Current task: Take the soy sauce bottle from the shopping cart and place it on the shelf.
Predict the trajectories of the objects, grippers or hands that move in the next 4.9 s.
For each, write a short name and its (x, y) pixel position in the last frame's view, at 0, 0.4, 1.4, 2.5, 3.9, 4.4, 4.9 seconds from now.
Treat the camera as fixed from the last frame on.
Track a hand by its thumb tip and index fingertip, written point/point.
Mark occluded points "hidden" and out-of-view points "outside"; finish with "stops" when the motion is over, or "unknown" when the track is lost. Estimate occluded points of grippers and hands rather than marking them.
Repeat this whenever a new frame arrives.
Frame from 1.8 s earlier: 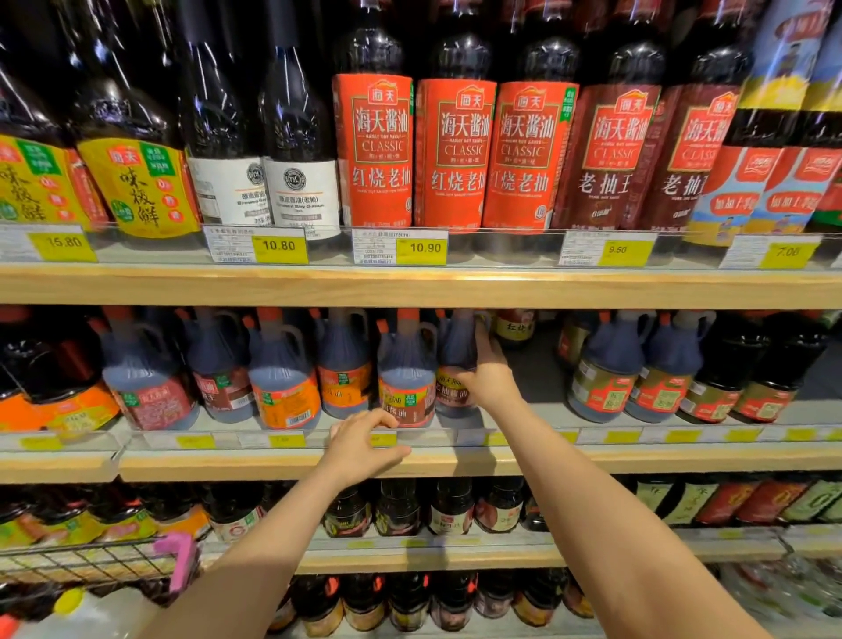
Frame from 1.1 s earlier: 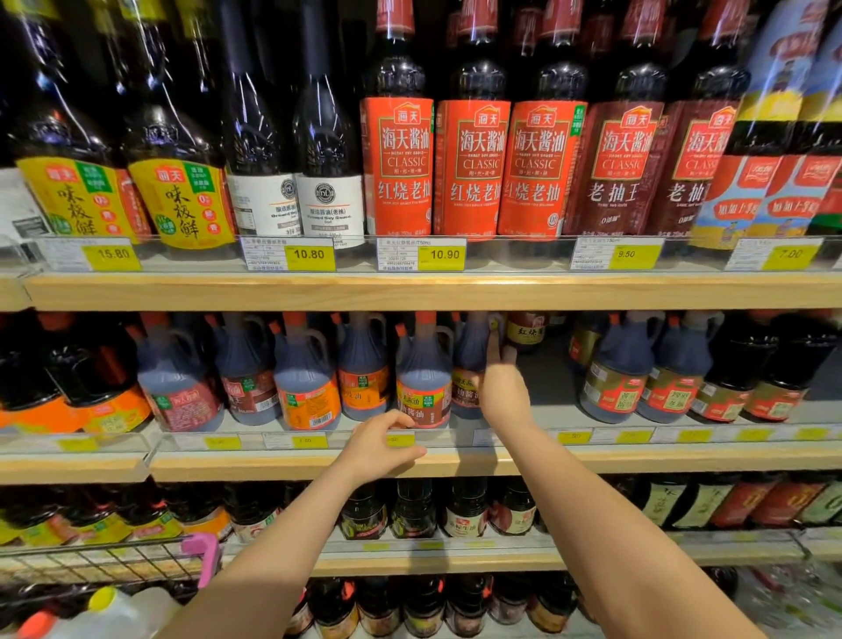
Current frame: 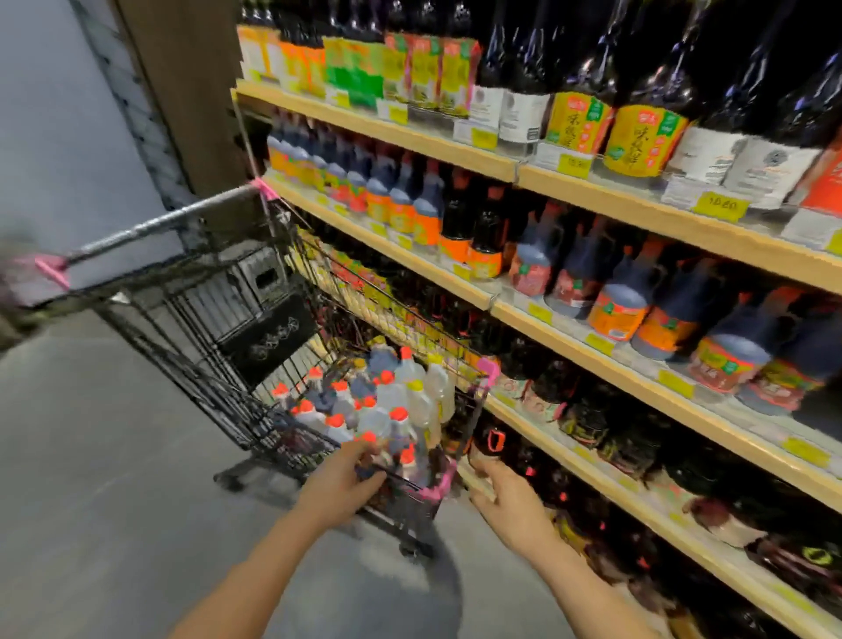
red-capped soy sauce jug: (317, 393) (317, 393) (309, 381) (177, 323) (140, 387) (234, 369) (498, 469)
red-capped soy sauce jug: (284, 410) (284, 410) (284, 410) (284, 410) (277, 366) (362, 395) (594, 543)
left hand: (384, 472)/(379, 454) (204, 449)/(206, 431) (228, 353)/(224, 354) (213, 352)/(179, 313) (177, 405)/(134, 392) (270, 401)/(246, 360) (515, 505)/(502, 447)
right hand: (473, 487)/(468, 459) (312, 454)/(320, 432) (306, 380)/(313, 369) (183, 298)/(183, 287) (282, 354)/(291, 351) (374, 370)/(385, 365) (624, 513)/(642, 520)

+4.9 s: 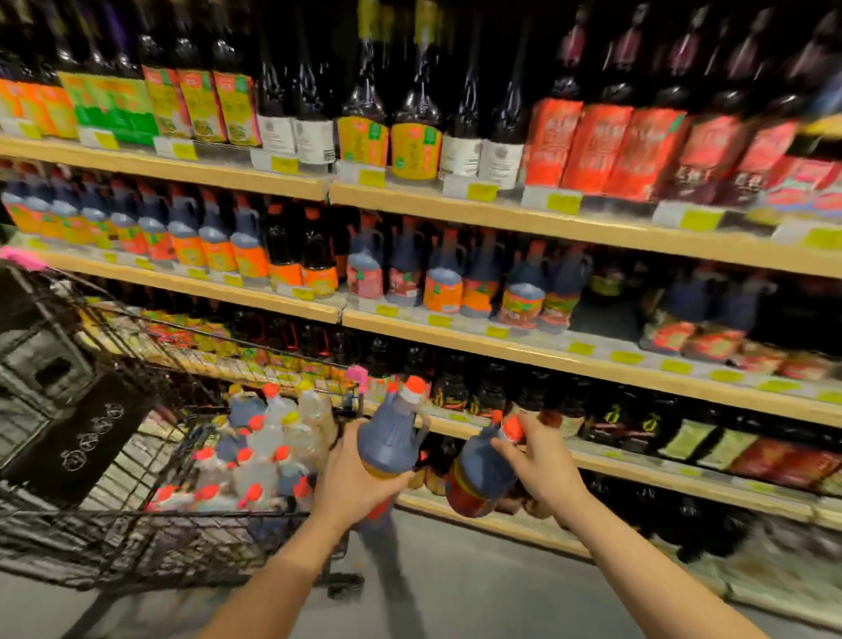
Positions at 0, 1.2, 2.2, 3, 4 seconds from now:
red-capped soy sauce jug: (389, 445) (638, 289) (663, 299) (607, 293) hidden
red-capped soy sauce jug: (482, 472) (693, 400) (654, 366) (547, 341) (632, 322)
left hand: (414, 472)/(389, 429) (650, 317)/(607, 288) (663, 402)/(641, 354) (565, 349)/(544, 334) (652, 350)/(613, 317)
right hand: (492, 438)/(505, 436) (713, 381)/(724, 381) (674, 340)/(679, 331) (608, 314)/(625, 275) (628, 310)/(642, 302)

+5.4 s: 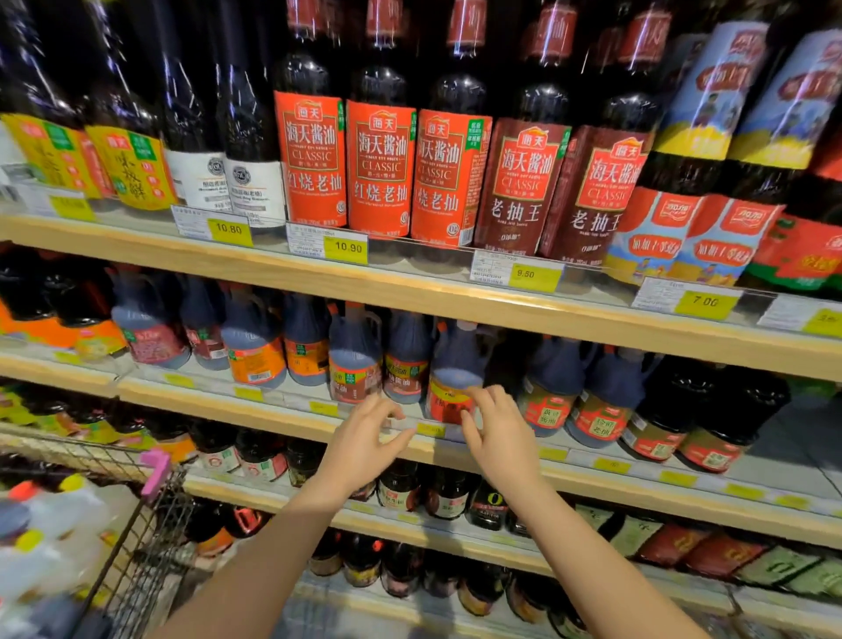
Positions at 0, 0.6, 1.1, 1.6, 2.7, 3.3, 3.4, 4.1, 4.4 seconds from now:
yellow-capped soy sauce jug: hidden (2, 514) (2, 514) (2, 514) (2, 514) outside (13, 518) outside outside
left hand: (412, 429)/(402, 420) outside outside outside outside outside outside outside outside
right hand: (464, 413)/(464, 392) (254, 616)/(246, 582) outside outside outside outside outside outside outside

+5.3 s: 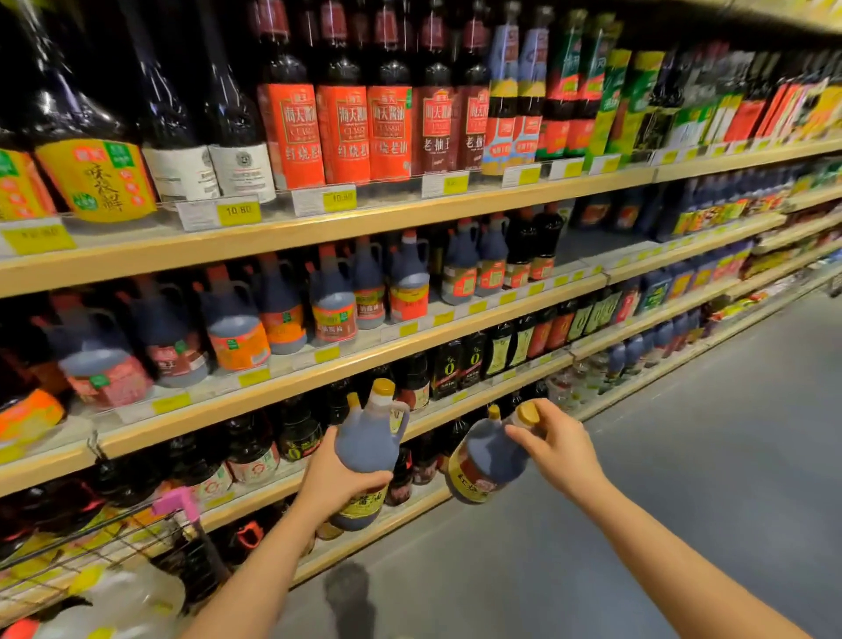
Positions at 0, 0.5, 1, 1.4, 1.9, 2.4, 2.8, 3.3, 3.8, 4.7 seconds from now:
yellow-capped soy sauce jug: (364, 455) (401, 342) (416, 308) (407, 319) (409, 322) (408, 322) (432, 317) (485, 292) (472, 256) (457, 263)
yellow-capped soy sauce jug: (489, 457) (487, 314) (470, 259) (445, 273) (443, 268) (430, 264) (453, 254) (453, 254) hidden hidden
left hand: (392, 477)/(359, 439) (421, 359)/(394, 332) (436, 315)/(397, 304) (419, 321)/(394, 308) (423, 319)/(392, 312) (419, 322)/(395, 312) (450, 322)/(413, 313) (500, 309)/(469, 291) (439, 292)/(419, 265) (434, 294)/(417, 272)
right hand: (507, 425)/(523, 426) (501, 288)/(515, 289) (481, 237)/(490, 235) (442, 248)/(453, 252) (444, 289)/(441, 261) (436, 287)/(434, 284) (446, 305)/(438, 277) (468, 289)/(473, 282) (458, 254)/(464, 245) (459, 263)/(454, 244)

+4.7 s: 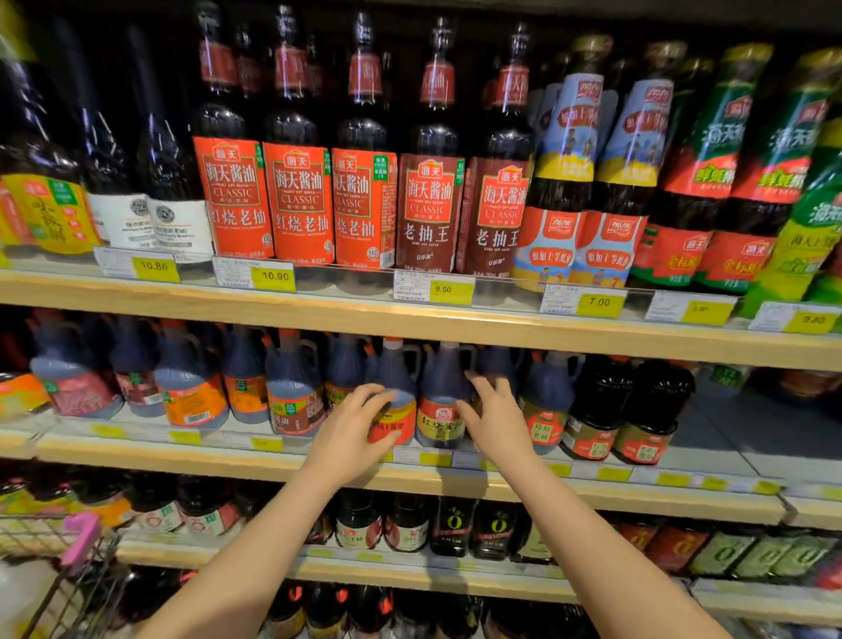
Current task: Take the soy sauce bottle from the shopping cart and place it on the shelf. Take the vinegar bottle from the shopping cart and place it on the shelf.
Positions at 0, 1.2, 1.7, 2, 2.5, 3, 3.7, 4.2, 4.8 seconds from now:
left hand: (397, 429)/(392, 389) outside outside outside outside outside outside unknown
right hand: (457, 397)/(468, 367) outside outside outside outside outside outside outside outside

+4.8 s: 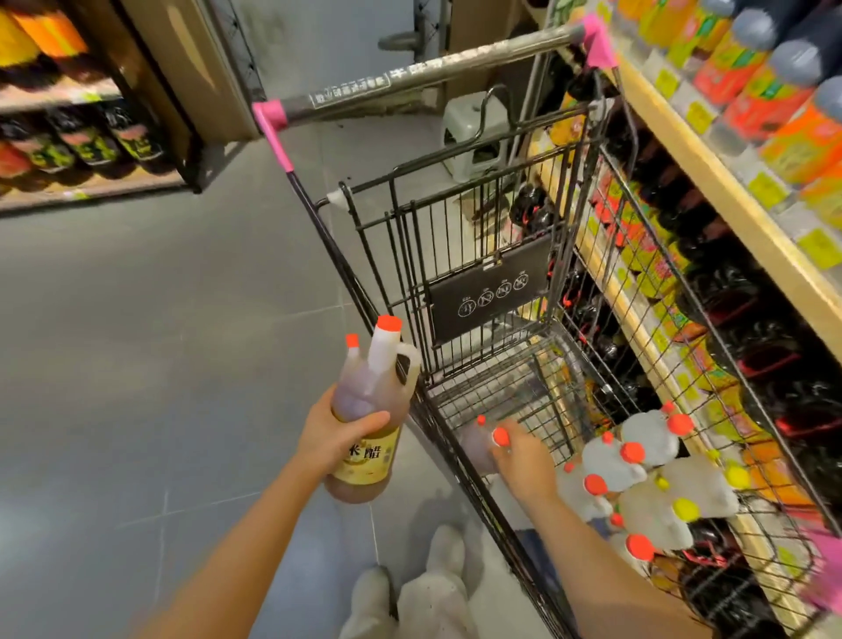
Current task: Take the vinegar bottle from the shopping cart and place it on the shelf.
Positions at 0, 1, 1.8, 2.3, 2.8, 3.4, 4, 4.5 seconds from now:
red-capped rice vinegar jug: (367, 419) outside hidden hidden hidden hidden hidden hidden
red-capped rice vinegar jug: (484, 445) outside hidden hidden hidden hidden hidden hidden
left hand: (392, 415)/(368, 386) outside unknown
right hand: (497, 438)/(500, 435) outside unknown

